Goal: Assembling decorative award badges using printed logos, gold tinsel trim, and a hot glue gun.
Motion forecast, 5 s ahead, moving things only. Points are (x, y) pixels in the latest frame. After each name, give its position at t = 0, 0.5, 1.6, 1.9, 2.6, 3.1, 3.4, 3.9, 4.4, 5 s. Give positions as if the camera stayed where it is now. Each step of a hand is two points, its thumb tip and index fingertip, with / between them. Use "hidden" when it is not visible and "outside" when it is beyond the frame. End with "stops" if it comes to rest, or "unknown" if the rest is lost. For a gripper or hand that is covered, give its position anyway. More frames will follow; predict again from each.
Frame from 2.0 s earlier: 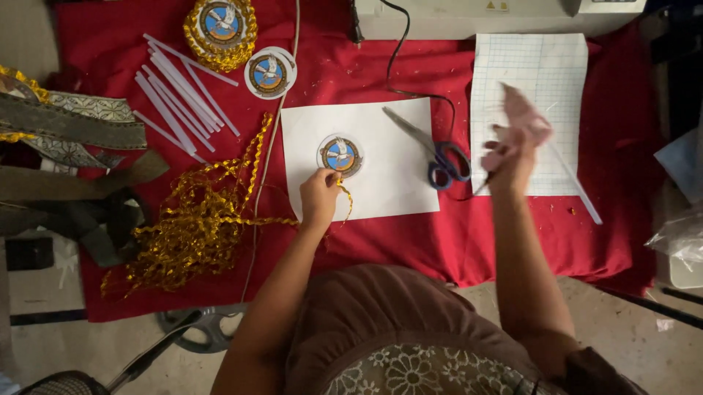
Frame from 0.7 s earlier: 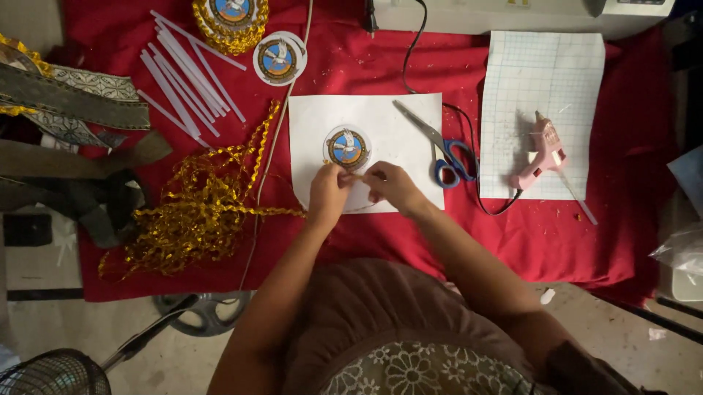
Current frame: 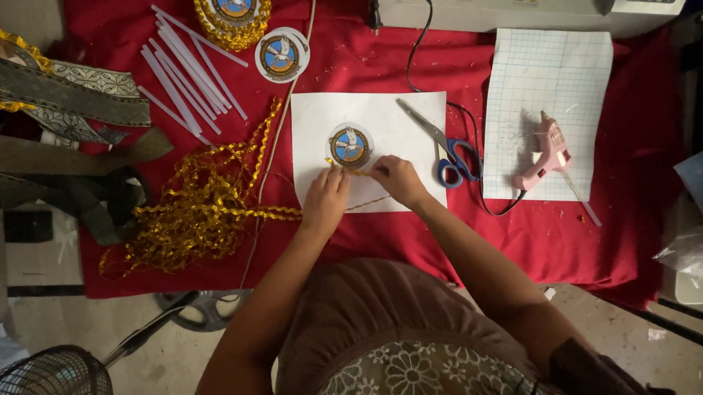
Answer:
gold tinsel trim strand: (358, 173) (359, 171) (362, 168) (362, 166) (364, 164) stops
left hand: (342, 185)/(343, 172) (345, 187)/(349, 171) (349, 183)/(354, 167) (349, 182)/(355, 165) (353, 181)/(360, 164) (354, 180)/(358, 163) (356, 181)/(358, 165) (357, 177)/(359, 163) (357, 179)/(362, 162) (359, 177)/(366, 160)
right hand: (372, 173)/(375, 170) (369, 166)/(378, 165) (373, 164)/(378, 160) (370, 159)/(377, 156) (373, 161)/(379, 156) (374, 156)/(380, 150) (372, 154)/(378, 149) (373, 155)/(377, 149) (373, 145)/(373, 144) (372, 146)/(373, 143)

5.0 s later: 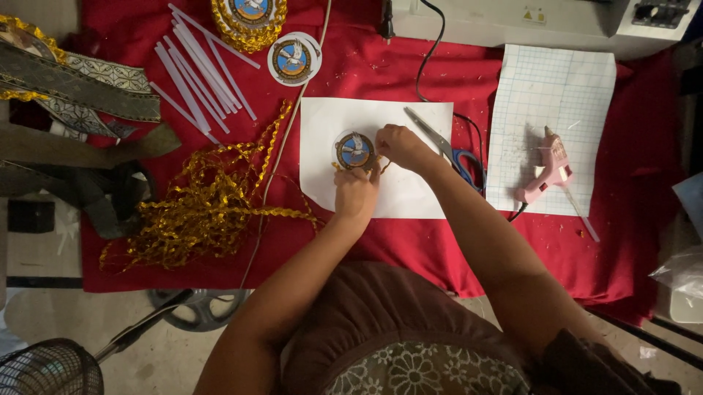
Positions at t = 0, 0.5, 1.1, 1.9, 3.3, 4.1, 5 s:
round printed dove logo badge: (355, 150) (355, 150) (355, 150) (355, 150) (355, 150) (353, 154) (374, 155)
gold tinsel trim strand: (375, 166) (376, 165) (374, 166) (372, 170) (369, 170) (368, 178) (384, 185)
left hand: (366, 179)/(373, 163) (369, 176)/(369, 165) (369, 180)/(370, 164) (356, 192)/(356, 173) (353, 194)/(357, 174) (339, 185)/(343, 183) (358, 186)/(350, 167)
right hand: (379, 150)/(380, 146) (381, 148)/(380, 143) (378, 145)/(380, 139) (383, 147)/(388, 141) (388, 169)/(381, 161) (364, 138)/(372, 133) (400, 152)/(402, 155)

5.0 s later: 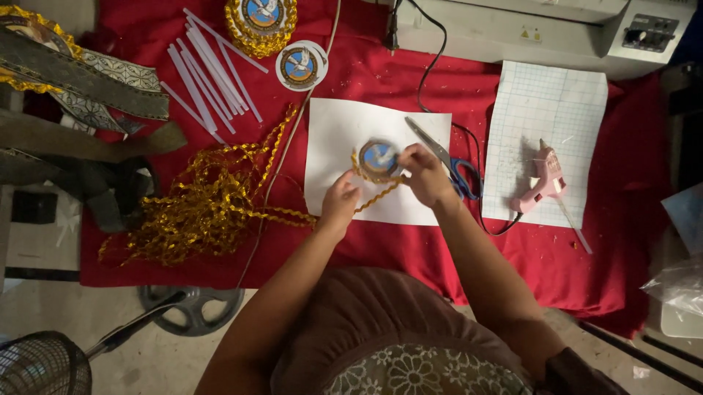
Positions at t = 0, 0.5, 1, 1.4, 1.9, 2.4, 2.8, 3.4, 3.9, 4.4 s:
pink hot glue gun: (547, 180) (547, 180) (547, 180) (547, 180) (547, 180) (547, 180) (547, 180) (556, 178) (567, 174) (578, 162)
round printed dove logo badge: (378, 159) (374, 151) (361, 165) (367, 164) (375, 151) (372, 159) (362, 163) stops
gold tinsel trim strand: (387, 189) (383, 186) (361, 192) (362, 190) (380, 185) (375, 185) (362, 190) (364, 203) (353, 203) (353, 205)
sheet of graph paper: (544, 144) (544, 144) (544, 144) (544, 144) (544, 144) (544, 144) (544, 144) (544, 144) (544, 144) (562, 145)
left hand: (361, 190)/(353, 171) (352, 160)/(354, 165) (346, 152)/(335, 162) (335, 137)/(340, 151) (350, 190)/(361, 169) (340, 194)/(337, 169) (325, 184)/(329, 169) (361, 196)/(360, 193) (353, 195)/(360, 186) (359, 192)/(355, 187)
right hand: (403, 157)/(405, 160) (402, 154)/(399, 158) (368, 194)/(367, 203) (366, 192)/(365, 196) (388, 174)/(383, 178) (382, 187)/(381, 188) (367, 191)/(366, 193) (534, 189)/(536, 198) (551, 184)/(549, 196) (550, 179)/(563, 165)

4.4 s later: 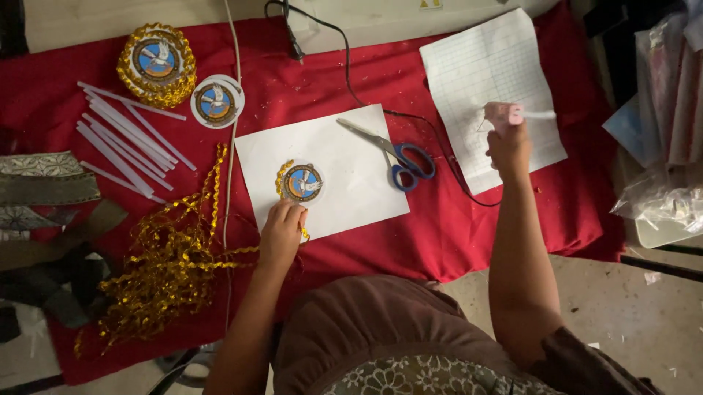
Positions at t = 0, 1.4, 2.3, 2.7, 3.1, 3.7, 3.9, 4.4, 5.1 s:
pink hot glue gun: (504, 118) (319, 204) (311, 204) (311, 204) (315, 203) (319, 200) (321, 200) (324, 197) (329, 193)
left hand: (306, 213)/(299, 210) (288, 207)/(284, 204) stops
right hand: (493, 135)/(502, 118) (336, 204)/(342, 198) (327, 203)/(339, 200) (328, 203)/(338, 199) (332, 202)/(342, 199) (336, 200)/(346, 199) (337, 198)/(348, 197) (341, 196)/(352, 196) (342, 194)/(359, 188)

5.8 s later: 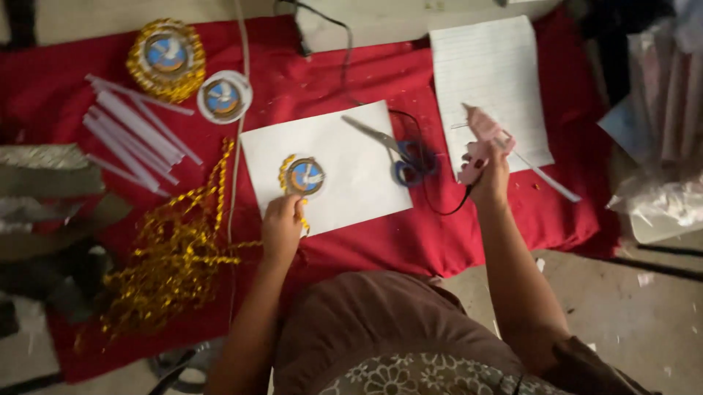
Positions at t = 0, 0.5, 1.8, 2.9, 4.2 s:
gold tinsel trim strand: (304, 221) (309, 224) (312, 198) (314, 194) (316, 192)
right hand: (495, 142)/(486, 139) (504, 145)/(508, 158) (322, 196)/(328, 191) (320, 188)/(331, 187) (322, 186)/(327, 182)

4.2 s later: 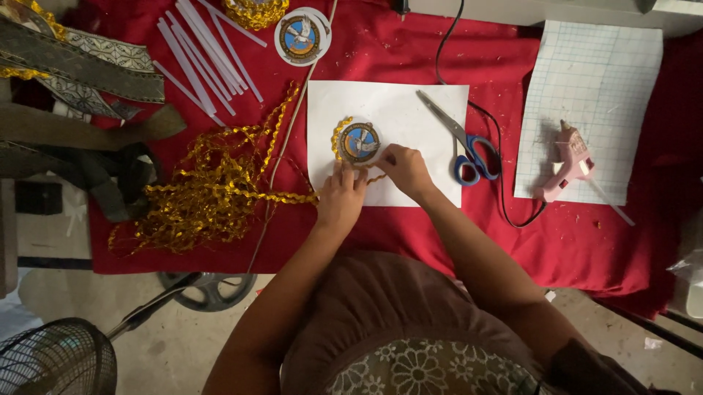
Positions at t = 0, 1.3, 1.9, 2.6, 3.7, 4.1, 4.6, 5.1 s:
left hand: (359, 182)/(361, 167) (362, 178)/(363, 162) (361, 179)/(363, 164) (362, 178)/(365, 161) (344, 177)/(346, 162) (349, 178)/(357, 158) (341, 175)/(342, 168) (347, 185)/(347, 170)
right hand: (376, 162)/(382, 160) (382, 155)/(386, 152) (378, 154)/(384, 153) (390, 162)/(386, 159) (403, 154)/(402, 150) (367, 165)/(366, 148) (417, 134)/(413, 145) (369, 198)/(363, 190)

